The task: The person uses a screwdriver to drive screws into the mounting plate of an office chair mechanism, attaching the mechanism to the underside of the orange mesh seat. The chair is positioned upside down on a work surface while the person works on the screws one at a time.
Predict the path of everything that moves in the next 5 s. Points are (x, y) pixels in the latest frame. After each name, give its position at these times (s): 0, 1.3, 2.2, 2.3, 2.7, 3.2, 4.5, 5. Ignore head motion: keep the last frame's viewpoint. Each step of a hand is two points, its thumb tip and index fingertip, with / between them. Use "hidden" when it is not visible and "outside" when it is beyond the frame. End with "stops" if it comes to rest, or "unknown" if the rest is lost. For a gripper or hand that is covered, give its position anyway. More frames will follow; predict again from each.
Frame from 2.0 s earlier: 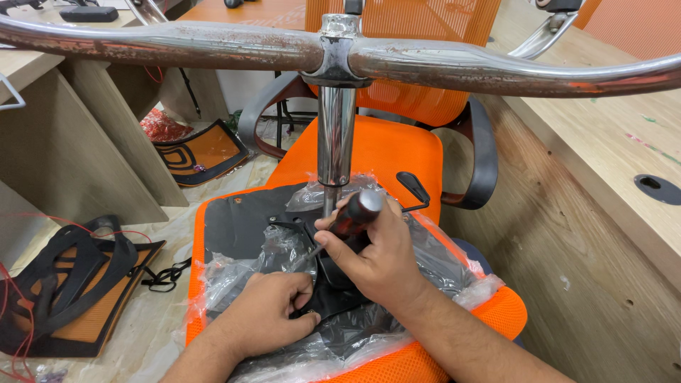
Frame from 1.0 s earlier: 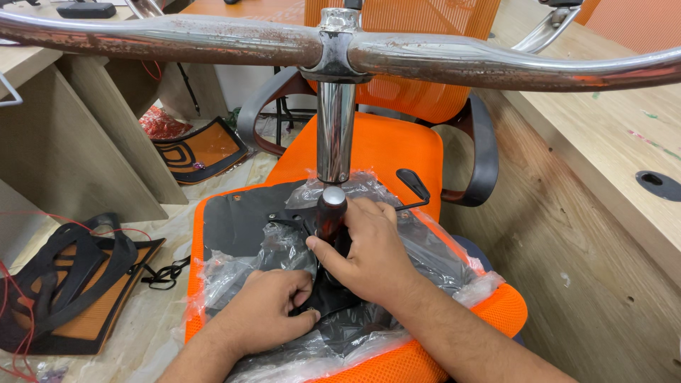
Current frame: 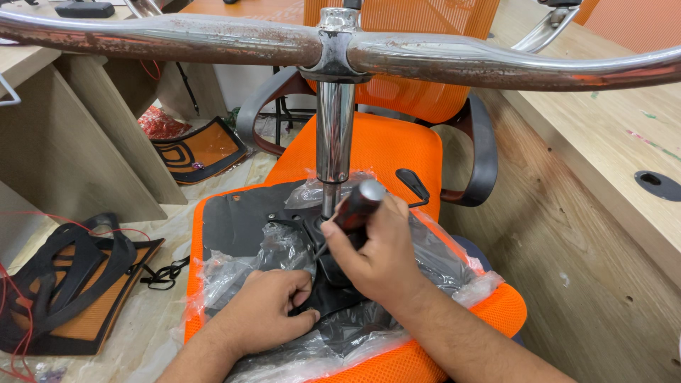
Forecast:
red and black screwdriver: (350, 216) (330, 225) (323, 236) (341, 228) (322, 239) (325, 229) (338, 221) (337, 224)
right hand: (325, 229)/(340, 217) (310, 244)/(323, 227) (303, 254)/(315, 232) (318, 240)/(333, 227) (303, 258)/(323, 248) (297, 252)/(321, 232) (317, 236)/(336, 225) (313, 241)/(334, 227)

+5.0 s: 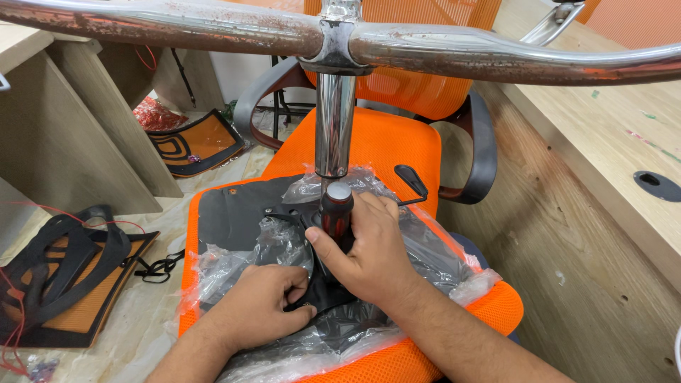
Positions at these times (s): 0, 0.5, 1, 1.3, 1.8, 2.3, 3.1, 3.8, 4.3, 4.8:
red and black screwdriver: (335, 218) (352, 214) (337, 215) (338, 210) (362, 219) (332, 213) (362, 221) (347, 213) (344, 209) (331, 213)
left hand: (310, 316)/(280, 303) (309, 316)/(295, 300) (310, 314)/(287, 300) (310, 315)/(290, 299) (310, 315)/(300, 301) (309, 316)/(302, 302) (310, 316)/(302, 302) (305, 312)/(305, 304) stops
right hand: (310, 236)/(332, 222) (330, 226)/(342, 207) (316, 231)/(333, 218) (315, 230)/(332, 215) (339, 224)/(351, 212) (311, 234)/(328, 219) (338, 230)/(349, 219) (325, 230)/(342, 212) (321, 224)/(338, 211) (312, 234)/(327, 210)

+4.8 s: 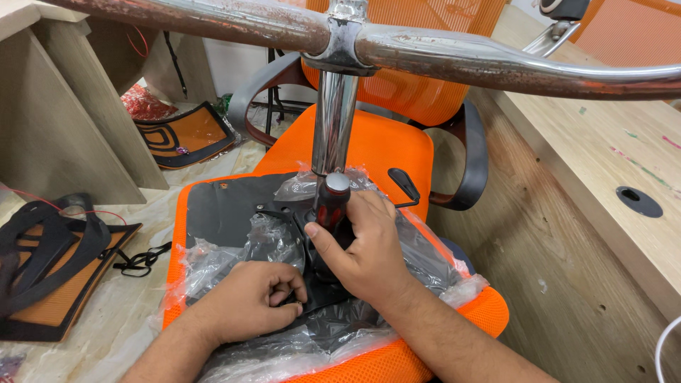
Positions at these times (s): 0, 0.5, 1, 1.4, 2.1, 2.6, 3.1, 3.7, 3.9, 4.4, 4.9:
red and black screwdriver: (329, 211) (327, 208) (325, 208) (344, 215) (342, 217) (348, 213) (328, 211) (324, 218) (336, 214) (322, 216) (328, 217)
right hand: (310, 230)/(325, 207) (307, 228)/(321, 216) (307, 231)/(326, 220) (324, 224)/(338, 213) (318, 229)/(336, 210) (325, 223)/(342, 213) (310, 233)/(326, 214) (309, 238)/(329, 220) (319, 229)/(341, 223) (309, 236)/(327, 214) (309, 237)/(327, 221)

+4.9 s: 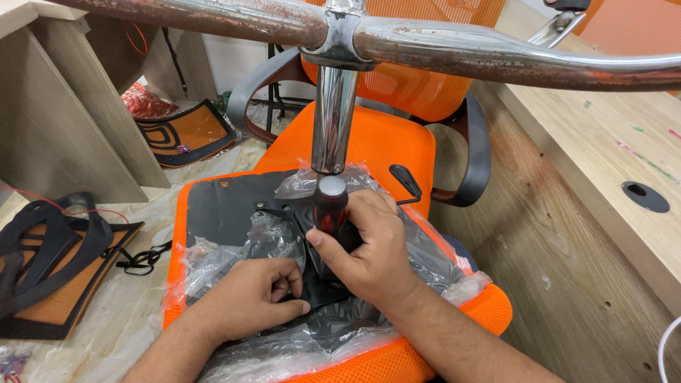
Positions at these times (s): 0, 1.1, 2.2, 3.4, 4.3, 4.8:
right hand: (310, 235)/(328, 219) (323, 229)/(325, 217) (316, 226)/(333, 216) (321, 219)/(335, 177) (307, 227)/(343, 163) (314, 235)/(333, 167)

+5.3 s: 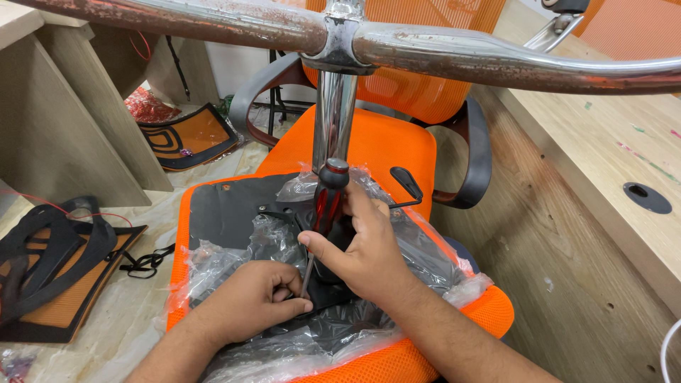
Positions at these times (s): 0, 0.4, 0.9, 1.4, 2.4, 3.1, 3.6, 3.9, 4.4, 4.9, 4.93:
red and black screwdriver: (323, 215) (327, 210) (314, 213) (329, 218) (327, 219) (310, 221) stops
right hand: (304, 239)/(333, 173) (326, 235)/(348, 164) (310, 235)/(333, 176) (313, 241)/(330, 185) (318, 232)/(340, 159) (324, 200)/(298, 192) (346, 183)/(306, 209) (346, 177)/(298, 220) (339, 182)/(290, 220) (338, 187)/(298, 212) (337, 189)/(299, 211)

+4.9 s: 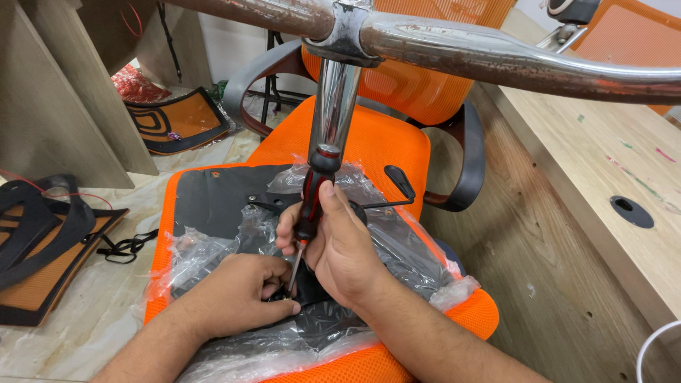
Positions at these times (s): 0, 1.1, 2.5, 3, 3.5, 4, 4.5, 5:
right hand: (337, 180)/(295, 200) (349, 183)/(297, 194) stops

